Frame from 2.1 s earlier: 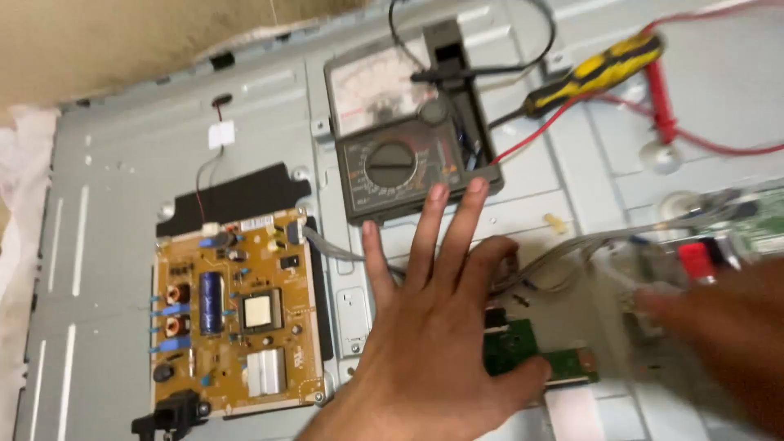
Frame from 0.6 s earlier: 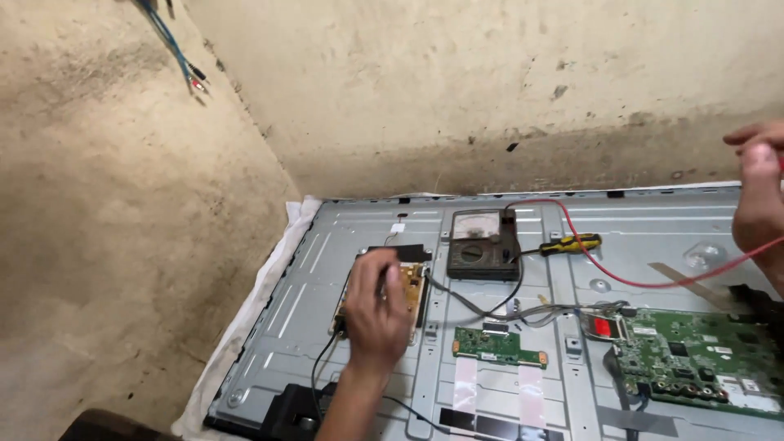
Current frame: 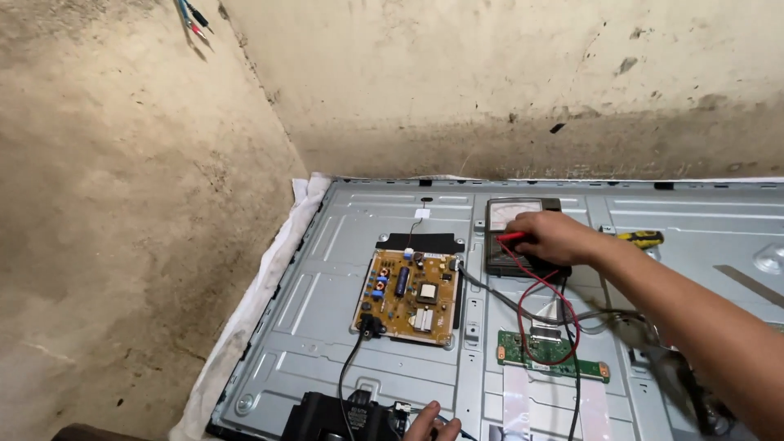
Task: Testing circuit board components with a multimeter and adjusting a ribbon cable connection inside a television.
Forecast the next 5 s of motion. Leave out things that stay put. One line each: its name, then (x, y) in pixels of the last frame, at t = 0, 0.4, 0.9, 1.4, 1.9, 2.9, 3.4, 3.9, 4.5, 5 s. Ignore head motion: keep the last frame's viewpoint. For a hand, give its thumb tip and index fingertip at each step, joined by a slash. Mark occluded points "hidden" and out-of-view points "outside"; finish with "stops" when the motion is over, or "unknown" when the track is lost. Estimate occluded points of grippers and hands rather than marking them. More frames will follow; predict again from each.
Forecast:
red multimeter probe: (512, 236) (499, 246) (507, 238) (501, 244) (549, 275) (707, 374) (708, 382) (703, 382) (695, 384) (681, 372)
black multimeter probe: (468, 352) (463, 383) (459, 411) (460, 409) (431, 352) (590, 435) outside outside outside outside
gray analog multimeter: (527, 238) (532, 238) (523, 230) (525, 228) (543, 230) stops
left hand: (454, 429)/(439, 413) (454, 427)/(439, 408) (451, 410)/(443, 383) (470, 406)/(474, 373) (456, 349)/(449, 321) (632, 397)/(631, 375) (636, 397)/(633, 375) (630, 402)/(631, 379) (628, 403)/(631, 378) (628, 395)/(630, 376)
right hand: (523, 251)/(512, 244) (526, 244)/(503, 246) (528, 242)/(518, 248) (513, 234)/(516, 225) outside (674, 372)/(663, 365) (675, 377)/(664, 370) (674, 374)/(665, 371) (668, 375)/(661, 374) (664, 366)/(657, 364)

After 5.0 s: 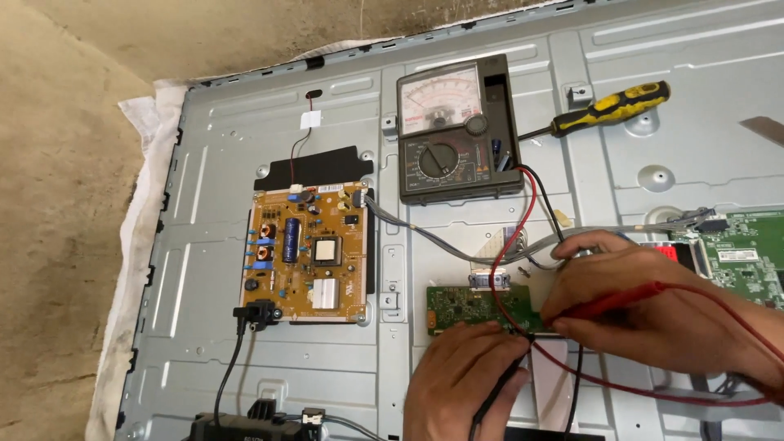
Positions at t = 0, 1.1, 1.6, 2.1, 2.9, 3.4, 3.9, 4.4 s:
red multimeter probe: (606, 303) (626, 307) (622, 312) (606, 309) (593, 121) stops
black multimeter probe: (499, 387) (506, 393) (504, 397) (502, 383) (606, 111) stops
gray analog multimeter: (458, 131) (458, 131) (458, 131) (458, 131) (422, 126) (462, 106) stops
long metal cutter blade: (764, 131) (764, 131) (764, 131) (764, 131) (704, 133) (649, 143) (683, 69) (553, 219)
left hand: (525, 379)/(527, 352) (534, 383)/(533, 357) (529, 383)/(531, 357) (525, 382)/(528, 358) (502, 77)/(439, 90) outside/(435, 377) outside (412, 280)/(412, 208)
right hand: (571, 329)/(561, 330) (583, 330)/(576, 334) (578, 334)/(572, 337) (568, 342)/(559, 339) (730, 94)/(741, 99) (675, 157)/(691, 145) (679, 85)/(685, 69) (563, 204)/(550, 192)

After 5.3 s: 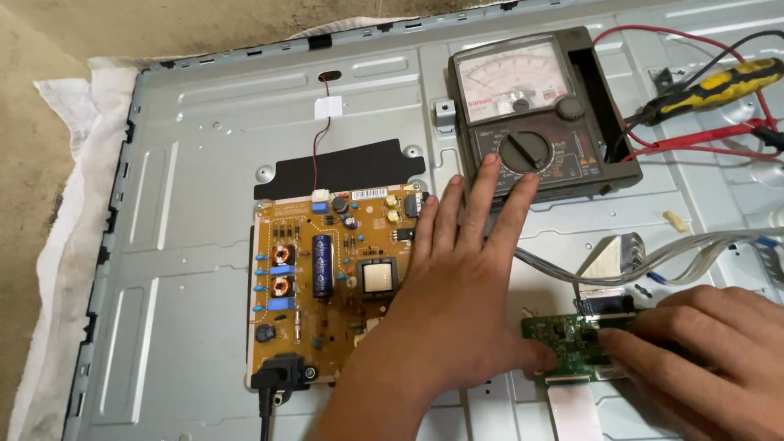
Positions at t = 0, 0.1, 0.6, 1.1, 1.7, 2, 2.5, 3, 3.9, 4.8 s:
left hand: (543, 362)/(526, 177) (539, 359)/(525, 175) (537, 348)/(524, 174) stops
right hand: (624, 383)/(611, 344) (619, 379)/(610, 343) (617, 371)/(591, 345) (594, 363)/(585, 347) (594, 366)/(582, 346) (596, 370)/(584, 351) (593, 369)/(581, 350) (597, 370)/(581, 351) stops

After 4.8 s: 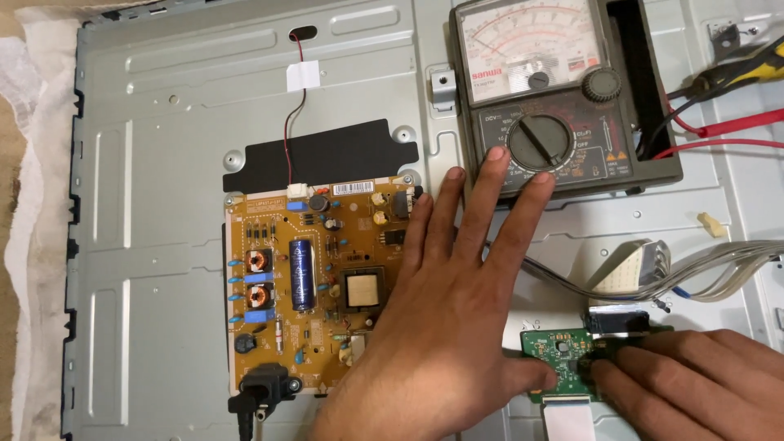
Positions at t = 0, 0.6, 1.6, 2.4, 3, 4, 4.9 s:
left hand: (539, 377)/(541, 179) (541, 380)/(544, 178) (541, 379)/(545, 179) (542, 378)/(546, 180) (566, 378)/(539, 184) (560, 384)/(558, 187) (557, 385)/(550, 188)
right hand: (613, 397)/(596, 373) (612, 399)/(594, 377) (615, 404)/(593, 378) (620, 402)/(596, 375) (655, 393)/(634, 348) (623, 406)/(621, 377) (617, 407)/(617, 381)

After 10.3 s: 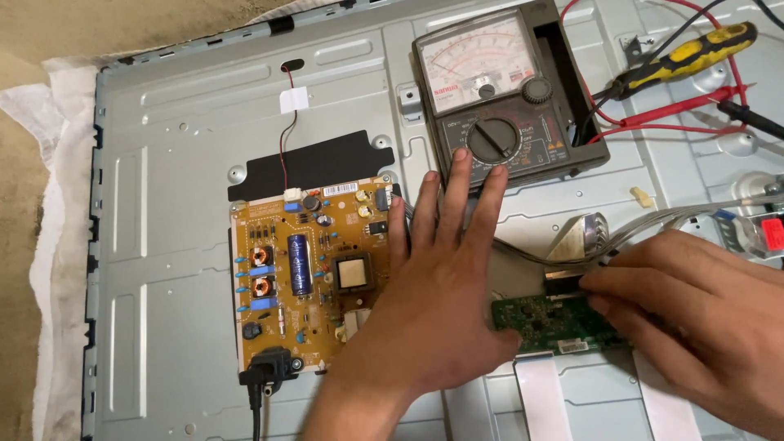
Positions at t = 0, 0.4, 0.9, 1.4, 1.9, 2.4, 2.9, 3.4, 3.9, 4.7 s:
long metal cutter blade: (568, 295) (582, 296) (600, 296) (641, 304) (663, 247) (603, 304) (573, 345) (564, 344) (575, 327) hidden
left hand: (507, 335)/(495, 171) (504, 338)/(495, 172) (498, 335)/(492, 168) (504, 339)/(496, 169) (630, 348)/(600, 322) (559, 277)/(538, 312) (514, 332)/(469, 158) (512, 339)/(468, 157) (527, 338)/(471, 156) (516, 332)/(467, 152)
right hand: (615, 319)/(593, 290) (594, 392)/(567, 370) (614, 314)/(596, 307) (659, 262)/(641, 246) (722, 210)/(721, 178) (650, 315)/(629, 296) (590, 359)/(556, 319) (595, 361)/(559, 327) (597, 350)/(566, 317) (571, 346)/(558, 329)

